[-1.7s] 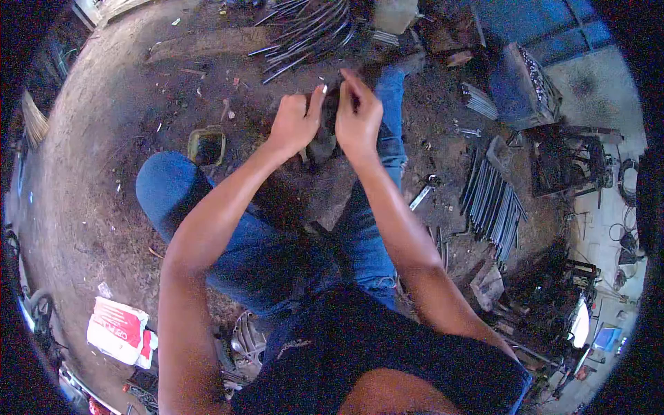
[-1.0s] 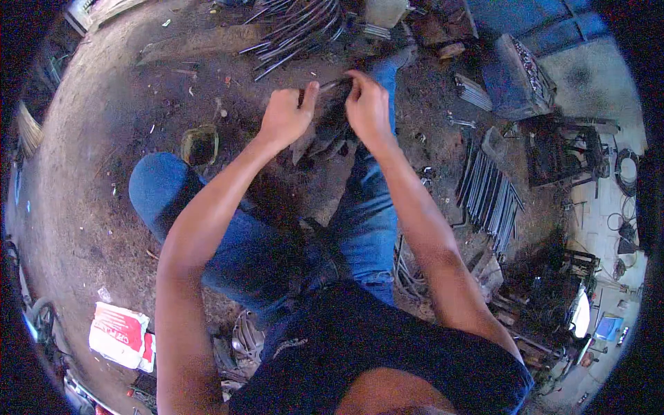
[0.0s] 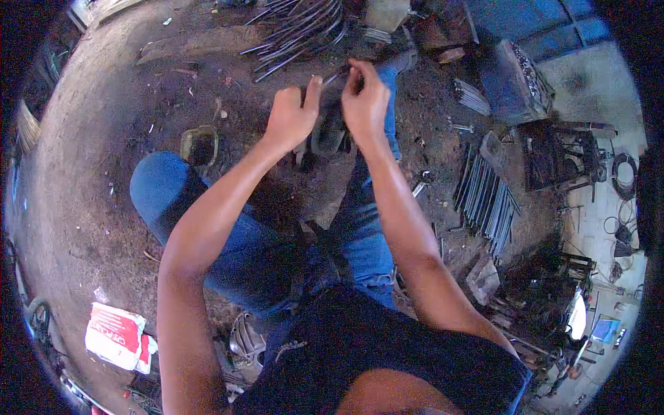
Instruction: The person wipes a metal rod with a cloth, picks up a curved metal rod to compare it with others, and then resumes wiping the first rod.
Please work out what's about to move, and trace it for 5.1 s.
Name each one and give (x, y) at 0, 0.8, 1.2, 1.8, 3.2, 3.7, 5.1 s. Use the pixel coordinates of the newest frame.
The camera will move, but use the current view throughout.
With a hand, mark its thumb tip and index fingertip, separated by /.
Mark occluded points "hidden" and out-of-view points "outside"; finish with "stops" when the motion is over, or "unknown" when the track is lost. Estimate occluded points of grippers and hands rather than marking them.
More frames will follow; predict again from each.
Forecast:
curved metal rod: (333, 77) (330, 49) (323, 58) (322, 64) (332, 68) (330, 66) (278, 57)
dark cloth rag: (329, 122) (344, 114) (324, 113) (325, 112) (334, 108) (336, 110) (316, 145)
left hand: (320, 80)/(306, 105) (310, 63)/(309, 80) (306, 66)/(299, 79) (309, 74)/(301, 84) (314, 74)/(304, 87) (310, 78)/(297, 96) (251, 40)/(245, 43)
right hand: (355, 76)/(358, 61) (381, 66)/(383, 61) (338, 52)/(335, 45) (341, 61)/(339, 54) (349, 58)/(348, 52) (344, 58)/(343, 53) (298, 90)/(297, 94)

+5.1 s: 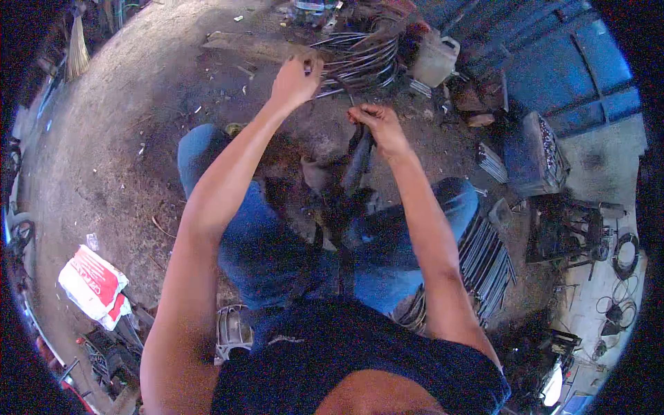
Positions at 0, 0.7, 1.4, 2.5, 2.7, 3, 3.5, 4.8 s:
curved metal rod: (341, 84) (353, 72) (377, 113) (378, 105) (381, 100) (384, 99) (383, 90) (373, 103)
dark cloth rag: (353, 164) (357, 150) (369, 156) (360, 153) (365, 147) (370, 144) (386, 136) (366, 150)
left hand: (325, 63)/(317, 63) (334, 76)/(337, 83) (365, 114)/(358, 121) (366, 112)/(361, 123) (365, 109)/(359, 119) (368, 110)/(359, 119) (359, 103)/(354, 116) (363, 111)/(353, 119)
right hand: (351, 115)/(348, 119) (380, 107)/(377, 103) (386, 104)/(388, 99) (370, 115)/(368, 104) (380, 107)/(383, 101) (388, 107)/(392, 104) (414, 101)/(418, 104) (381, 100)/(380, 95)

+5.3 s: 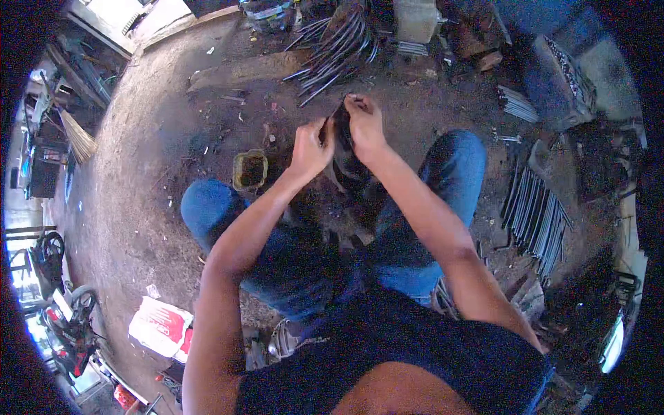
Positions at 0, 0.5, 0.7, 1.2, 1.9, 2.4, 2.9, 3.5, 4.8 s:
curved metal rod: (339, 106) (334, 107) (333, 112) (312, 101) (331, 109) (334, 113) (344, 119) (332, 108) (337, 97)
dark cloth rag: (349, 154) (339, 162) (340, 167) (334, 157) (341, 160) (348, 154) (352, 152) (342, 186) (353, 162)
left hand: (331, 123)/(329, 127) (328, 125)/(332, 118) (328, 117)/(330, 123) (303, 106)/(309, 110) (323, 118)/(324, 125) (327, 127)/(325, 134) (330, 132)/(329, 140) (320, 124)/(319, 131) (325, 113)/(328, 128)
right hand: (346, 96)/(346, 98) (337, 104)/(346, 103) (330, 109)/(344, 104) (321, 118)/(325, 101) (332, 101)/(331, 98) (343, 96)/(340, 96) (361, 90)/(358, 91) (328, 114)/(328, 106) (345, 94)/(340, 86)

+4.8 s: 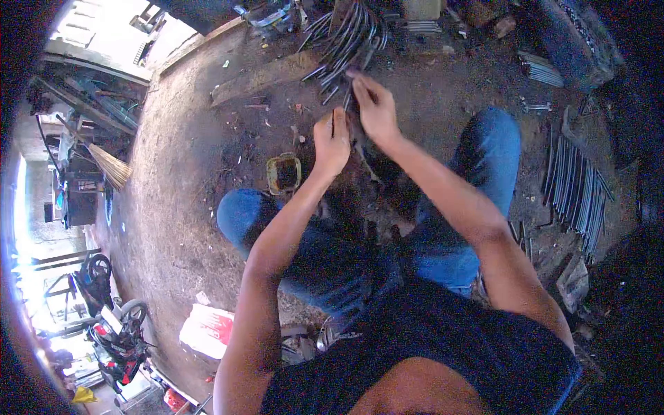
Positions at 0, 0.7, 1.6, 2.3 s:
curved metal rod: (348, 92) (350, 93) (363, 86) (369, 101)
dark cloth rag: (376, 156) (367, 149) (381, 159) (385, 140)
left hand: (338, 110)/(345, 124) (345, 114)/(347, 128) (346, 121)/(349, 136) (356, 129)/(355, 145)
right hand: (354, 88)/(349, 81) (363, 89)/(360, 92) (363, 84)/(374, 82) (381, 73)/(385, 77)

